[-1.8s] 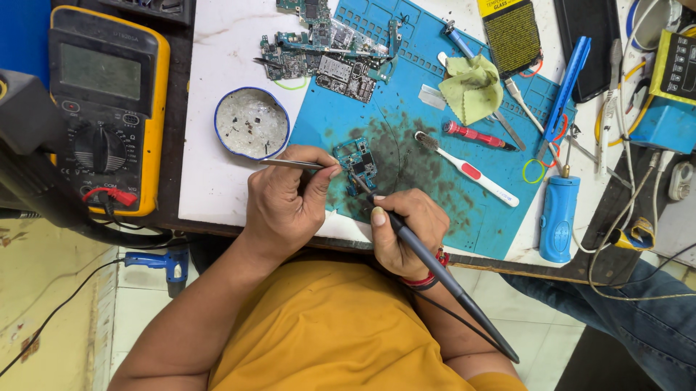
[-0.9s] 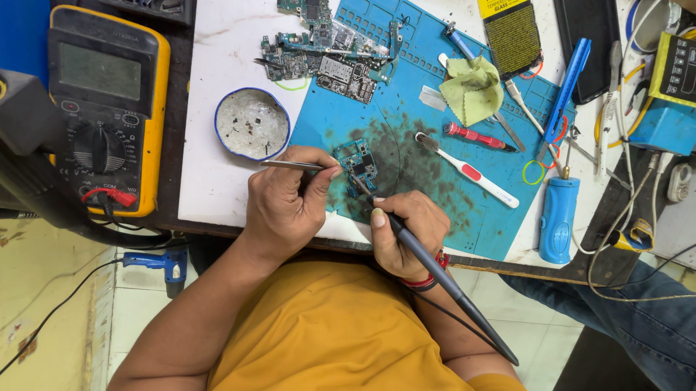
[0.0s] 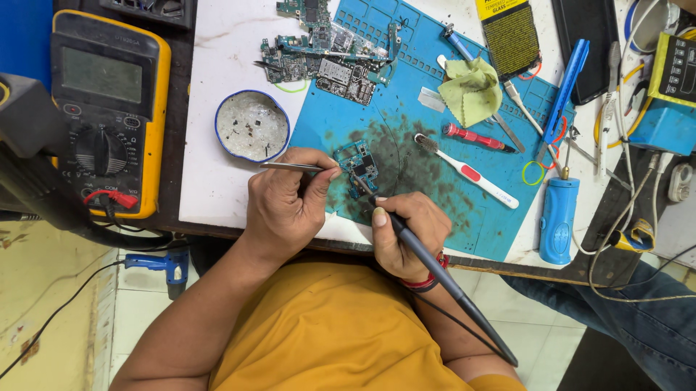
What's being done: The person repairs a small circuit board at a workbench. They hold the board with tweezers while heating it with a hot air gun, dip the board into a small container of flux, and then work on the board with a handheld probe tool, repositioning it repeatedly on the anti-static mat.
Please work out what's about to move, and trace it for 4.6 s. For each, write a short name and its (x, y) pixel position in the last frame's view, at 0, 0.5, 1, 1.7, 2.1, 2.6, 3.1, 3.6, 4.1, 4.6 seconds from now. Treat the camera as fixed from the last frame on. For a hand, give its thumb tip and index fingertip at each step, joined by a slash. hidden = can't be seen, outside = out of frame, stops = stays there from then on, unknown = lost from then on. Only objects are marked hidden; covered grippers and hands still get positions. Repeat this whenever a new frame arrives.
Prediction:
small blue circuit board: (358, 167) (358, 167) (359, 168) (368, 178) (364, 178) (368, 177) stops
metal tweezers: (301, 167) (302, 166) (298, 165) (277, 163) (291, 164) (306, 173) stops
grey corded soldering iron: (424, 255) (424, 256) (418, 251) (382, 223) (382, 221) (434, 241) (432, 249) (432, 249) (445, 241) (443, 244)
left hand: (338, 168)/(328, 164) (338, 168)/(328, 164) (337, 168)/(327, 162) (320, 164)/(309, 155) (329, 168)/(319, 158) (345, 176)/(337, 168) stops
right hand: (380, 205)/(384, 203) (381, 205)/(385, 204) (383, 202)/(386, 193) (361, 205)/(374, 176) (361, 200)/(375, 173) (400, 201)/(408, 192) (393, 204)/(399, 205) (392, 203)/(398, 205) (407, 201)/(409, 200) (400, 195)/(404, 201)

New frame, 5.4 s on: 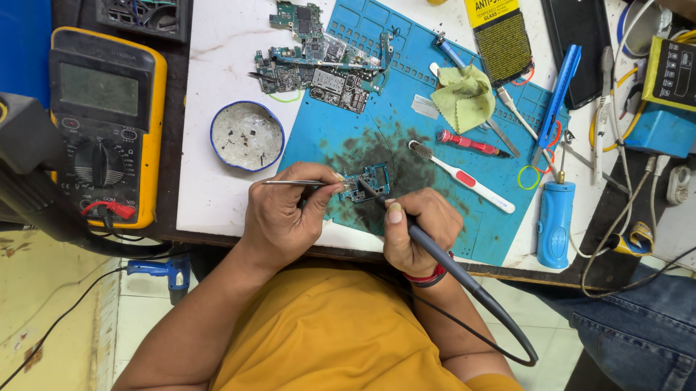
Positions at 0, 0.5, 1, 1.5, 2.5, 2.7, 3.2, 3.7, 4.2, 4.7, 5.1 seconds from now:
small blue circuit board: (364, 184) (364, 183) (364, 183) (364, 184) (365, 182) (365, 183) (365, 183) (365, 183) (365, 184) (352, 182) (344, 178)
metal tweezers: (303, 182) (303, 182) (303, 181) (303, 181) (302, 181) (302, 181) (303, 181) (303, 182) (301, 180) (302, 172) (285, 171)
grey corded soldering iron: (435, 251) (434, 251) (433, 252) (433, 253) (432, 252) (432, 252) (432, 252) (433, 252) (419, 231) (390, 222) (389, 229)
left hand: (341, 184)/(332, 178) (340, 184)/(331, 178) (340, 183)/(331, 177) (340, 183)/(331, 177) (340, 183)/(332, 177) (340, 182)/(332, 177) (341, 183)/(332, 177) (340, 183)/(332, 178) (340, 184)/(330, 178) (335, 175)/(327, 168) (323, 169)/(314, 164)
right hand: (393, 202)/(397, 208) (393, 200)/(398, 209) (393, 201)/(396, 209) (391, 201)/(395, 208) (393, 201)/(396, 208) (392, 201)/(396, 208) (393, 201)/(396, 208) (393, 202)/(396, 209) (393, 198)/(399, 178) (357, 208)/(377, 175) (367, 203)/(373, 182)

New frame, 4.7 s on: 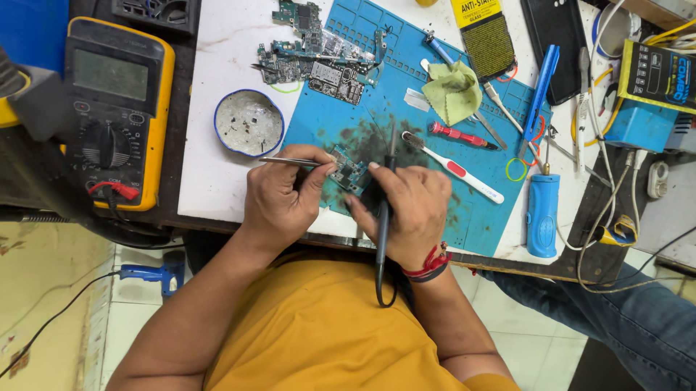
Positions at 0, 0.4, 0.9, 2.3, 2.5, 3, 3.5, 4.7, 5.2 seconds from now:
metal tweezers: (300, 162) (285, 161) (290, 163) stops
grey corded soldering iron: (385, 212) (383, 218) (425, 222) (422, 230) stops
right hand: (353, 199)/(371, 166) (363, 194)/(368, 172) (381, 190)/(393, 178) (377, 193)/(384, 193) stops

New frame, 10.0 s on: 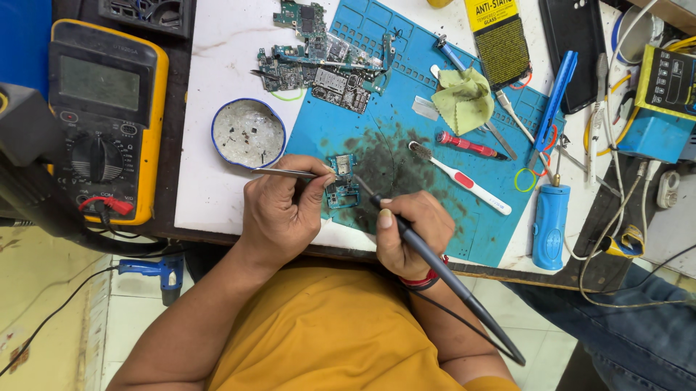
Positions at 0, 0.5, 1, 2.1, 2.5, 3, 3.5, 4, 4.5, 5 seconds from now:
metal tweezers: (296, 174) (293, 172) (273, 171) (284, 172) stops
grey corded soldering iron: (425, 252) (373, 220) (407, 230) (402, 261) (402, 262) (401, 261) (403, 262) (400, 261) stops
left hand: (330, 174)/(322, 169) (330, 173)/(320, 169) (315, 170)/(305, 164) (315, 173)/(307, 172) stops
right hand: (383, 207)/(388, 203) (339, 209)/(358, 175) (377, 202)/(395, 182) (360, 215)/(363, 211) stops

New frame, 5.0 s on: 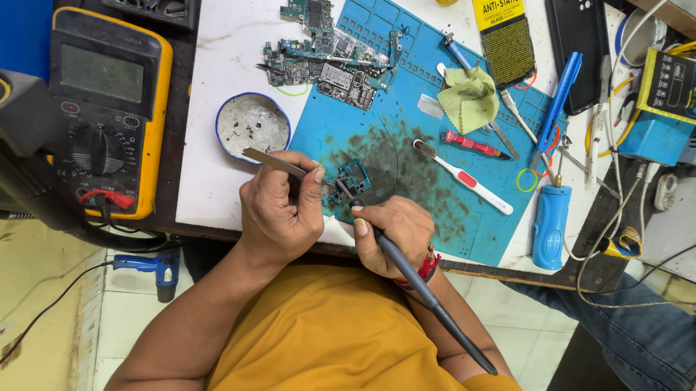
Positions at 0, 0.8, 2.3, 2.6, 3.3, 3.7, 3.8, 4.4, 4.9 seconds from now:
small blue circuit board: (345, 184) (345, 184) (328, 192) (328, 192) (346, 149) (374, 126) stops
metal tweezers: (287, 167) (288, 164) (239, 263) (260, 259) (272, 196) (308, 179) (326, 165) (372, 97) (372, 100)
grey corded soldering iron: (401, 263) (420, 260) outside outside outside outside outside outside hidden
left hand: (320, 167)/(312, 168) (319, 166)/(311, 167) (271, 270)/(266, 261) (292, 270)/(285, 262) (307, 211)/(304, 208) (320, 194)/(313, 184) (332, 184)/(323, 171) (363, 147)/(360, 120) (251, 172)/(214, 149)
right hand: (360, 214)/(364, 211) (379, 217)/(379, 212) outside outside (331, 167)/(361, 131) (422, 175)/(428, 158) (403, 197)/(407, 177) (389, 194)/(388, 162) (414, 157)/(407, 128)

